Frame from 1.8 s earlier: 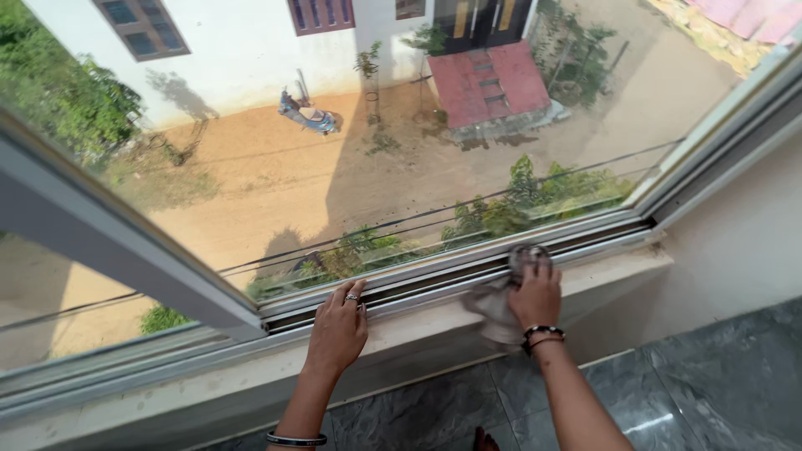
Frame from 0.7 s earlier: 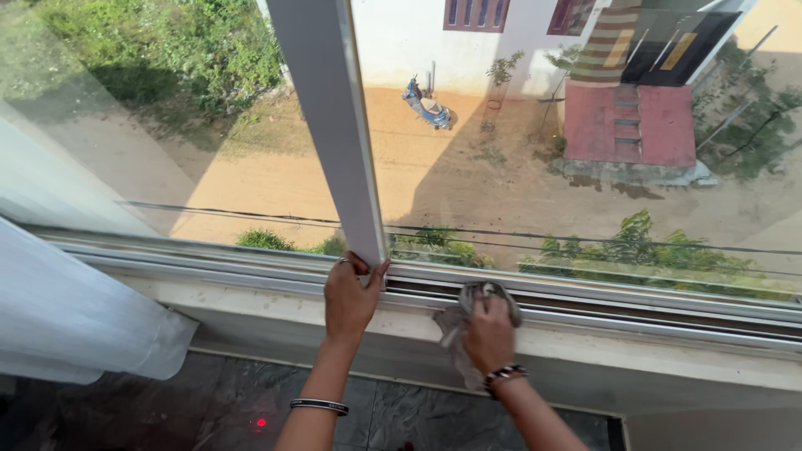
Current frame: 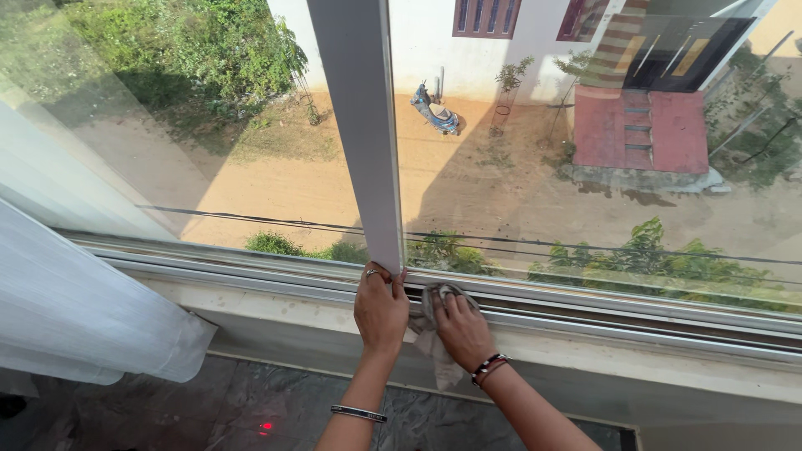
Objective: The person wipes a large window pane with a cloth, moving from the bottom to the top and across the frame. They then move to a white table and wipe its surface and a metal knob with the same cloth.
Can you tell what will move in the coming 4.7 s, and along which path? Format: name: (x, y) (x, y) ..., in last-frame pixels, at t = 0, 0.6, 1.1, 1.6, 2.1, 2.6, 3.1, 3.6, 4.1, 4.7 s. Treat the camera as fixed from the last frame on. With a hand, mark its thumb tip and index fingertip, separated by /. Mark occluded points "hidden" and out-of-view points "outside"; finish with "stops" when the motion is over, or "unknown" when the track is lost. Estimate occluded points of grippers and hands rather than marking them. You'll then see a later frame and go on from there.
grey-beige cleaning cloth: (436, 331) (510, 346) (531, 321) (597, 244) (620, 220) (629, 164) (604, 94) (776, 97) (665, 65) (701, 74)
left hand: (402, 272)/(388, 282) (433, 269)/(427, 275) (559, 286)/(542, 246) (597, 202)/(555, 174) (574, 192)/(552, 143) (517, 32)/(509, 34) (673, 40)/outside outside outside outside
right hand: (446, 320)/(438, 292) (523, 334)/(522, 298) (591, 288)/(583, 263) (668, 220)/(680, 191) (726, 186)/(755, 137) (757, 138)/(748, 119) (776, 113)/(783, 73) (781, 172)/outside (741, 136)/outside (654, 188)/(700, 152)

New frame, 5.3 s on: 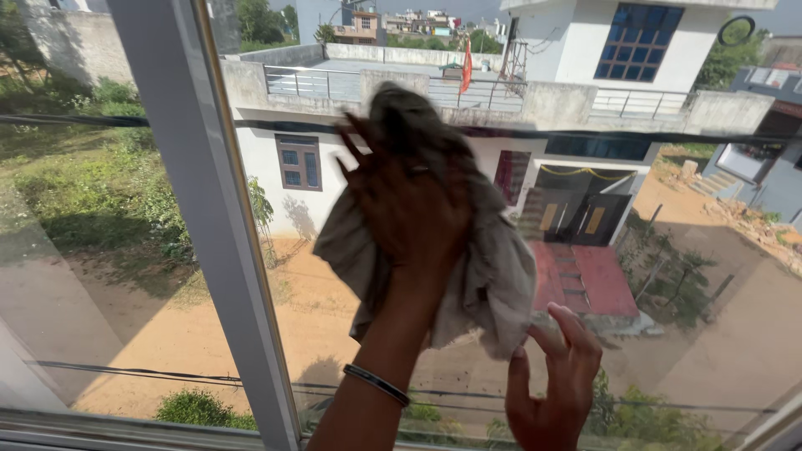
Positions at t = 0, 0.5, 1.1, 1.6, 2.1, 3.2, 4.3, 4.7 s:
grey-beige cleaning cloth: (432, 232) (459, 243) (435, 300) (529, 199) (382, 311) (409, 300) (422, 213) (405, 313)
left hand: (449, 157)/(382, 126) (507, 208)/(468, 133) (298, 185)/(298, 137) (306, 202)/(281, 142) (304, 207)/(281, 145) (310, 201)/(295, 148) (299, 199)/(286, 145) (306, 192)/(292, 138)
right hand: (522, 352)/(533, 331) (448, 299)/(489, 256) (357, 279)/(357, 237) (533, 91)/(594, 55) (292, 299)/(297, 269) (330, 273)/(369, 216) (412, 151)/(432, 98) (346, 277)/(363, 232)

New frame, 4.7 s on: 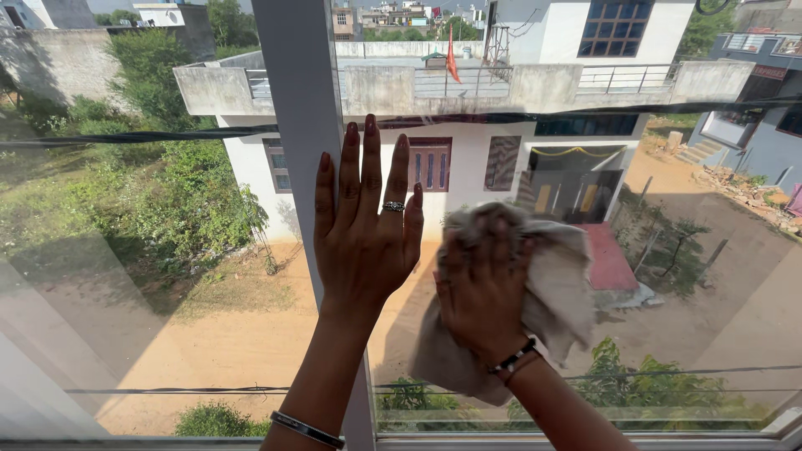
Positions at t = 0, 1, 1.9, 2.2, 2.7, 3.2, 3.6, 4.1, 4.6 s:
grey-beige cleaning cloth: (508, 298) (614, 199) (481, 266) (527, 245) (474, 345) (464, 209) (456, 303) (450, 290) (450, 290)
left hand: (412, 187)/(399, 133) (411, 198)/(389, 141) (399, 217)/(368, 145) (398, 210)/(373, 146) (407, 211)/(384, 148) (374, 225)/(360, 148) (372, 229)/(366, 151) (365, 225)/(373, 155) (320, 233)/(342, 187)
right hand: (437, 269)/(455, 222) (620, 129)/(679, 89) (399, 281)/(382, 243) (527, 193)/(549, 160) (433, 321)/(416, 298) (390, 163)/(381, 105) (398, 278)/(384, 244) (402, 238)/(378, 207) (418, 243)/(393, 198)

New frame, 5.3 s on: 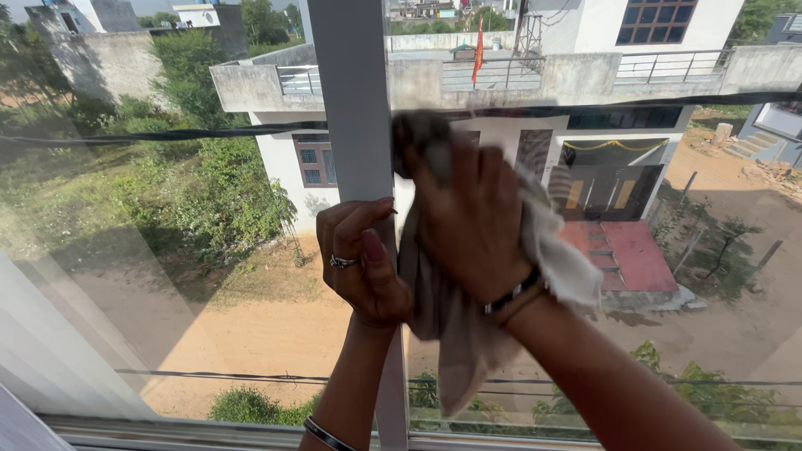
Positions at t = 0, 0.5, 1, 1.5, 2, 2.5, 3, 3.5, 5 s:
grey-beige cleaning cloth: (482, 257) (493, 281) (490, 324) (589, 251) (519, 271) (708, 221) (556, 287) (725, 244) (529, 215)
left hand: (369, 232)/(384, 201) (387, 223)/(402, 208) (434, 218)/(430, 223) (442, 223)/(438, 240) (438, 221)/(428, 234) (437, 210)/(428, 233) (430, 209)/(423, 237) (432, 206)/(424, 230) (432, 218)/(406, 160)
right hand: (437, 195)/(409, 143) (465, 221)/(452, 180) (437, 283)/(434, 245) (596, 161)/(658, 111) (444, 234)/(431, 195) (711, 137)/(769, 78) (492, 225)/(476, 182) (730, 162)/(783, 113) (432, 148)/(398, 100)

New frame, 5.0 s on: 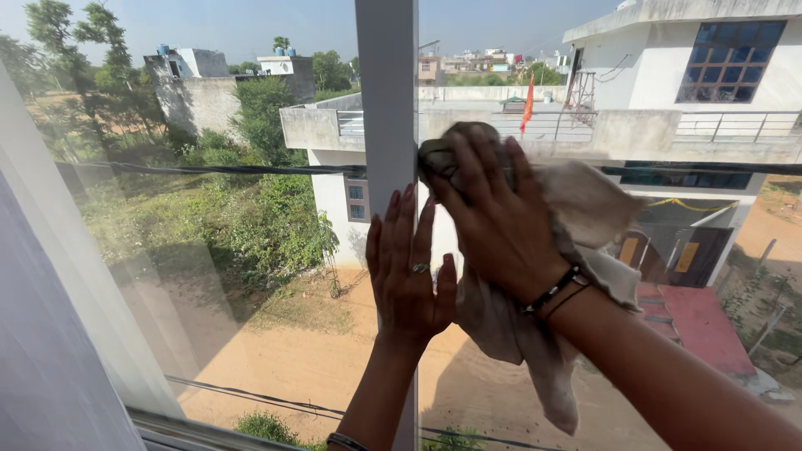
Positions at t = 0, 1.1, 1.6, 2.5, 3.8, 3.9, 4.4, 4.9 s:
grey-beige cleaning cloth: (533, 257) (511, 225) (524, 221) (522, 206) (736, 242) (654, 245) (609, 251) (675, 192)
left hand: (445, 251)/(426, 200) (450, 237)/(427, 187) (451, 241)/(428, 191) (445, 245)/(425, 194) (462, 241)/(436, 189) (461, 242)/(433, 191) (446, 239)/(421, 192) (465, 248)/(423, 196)
right hand: (451, 192)/(424, 152) (469, 154)/(444, 96) (469, 148)/(446, 93) (463, 136)/(444, 81) (796, 114)/outside (599, 133)/(617, 117) (605, 162)/(630, 121) (730, 21)/(743, 5)

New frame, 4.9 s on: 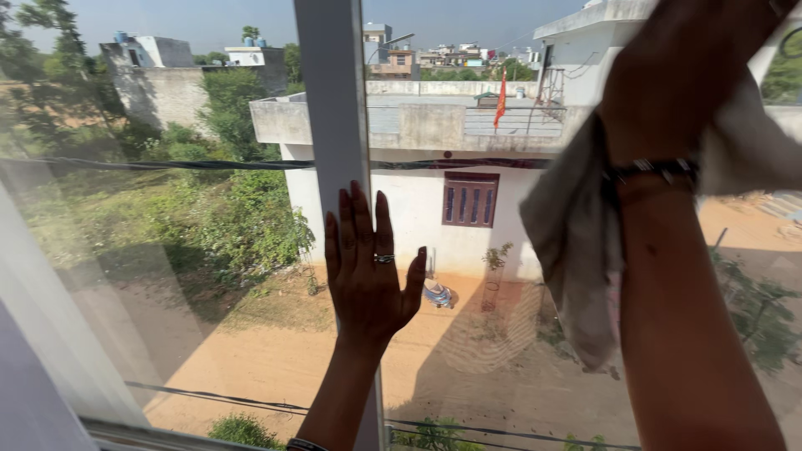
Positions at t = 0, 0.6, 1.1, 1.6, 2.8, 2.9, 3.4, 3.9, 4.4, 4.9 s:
grey-beige cleaning cloth: (620, 188) (514, 250) (515, 295) (536, 193) (694, 324) (699, 330) (570, 327) (788, 334) (710, 275) outside
left hand: (423, 246)/(380, 195) (412, 256)/(369, 200) (421, 255)/(379, 195) (411, 251)/(378, 198) (402, 243)/(388, 201) (402, 243)/(389, 199) (446, 253)/(426, 208) (586, 264)/(568, 216) (576, 264)/(554, 218) (643, 245)/(624, 190)
right hand: (664, 26)/(675, 12) (394, 208)/(379, 159) (427, 249)/(397, 202) (601, 34)/outside outside outside (518, 249)/(524, 204) outside (624, 190)/(638, 148) outside

